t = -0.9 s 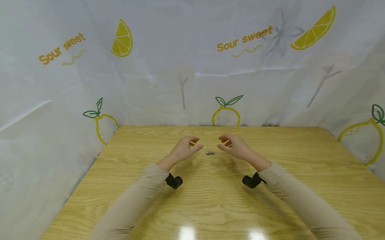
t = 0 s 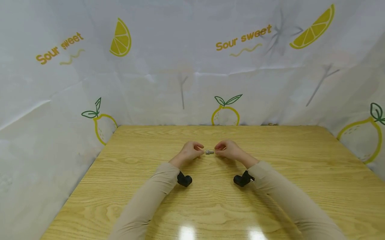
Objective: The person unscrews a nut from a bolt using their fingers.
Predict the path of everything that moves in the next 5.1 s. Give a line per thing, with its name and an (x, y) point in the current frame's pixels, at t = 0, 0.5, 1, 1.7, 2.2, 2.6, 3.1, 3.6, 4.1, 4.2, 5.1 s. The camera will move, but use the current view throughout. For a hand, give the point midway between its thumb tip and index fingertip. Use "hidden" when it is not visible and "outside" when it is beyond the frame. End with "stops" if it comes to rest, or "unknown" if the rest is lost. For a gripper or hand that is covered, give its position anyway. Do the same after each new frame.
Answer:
right hand: (220, 151) (218, 153) (217, 154) (215, 151) (214, 149) (215, 149) (211, 152) stops

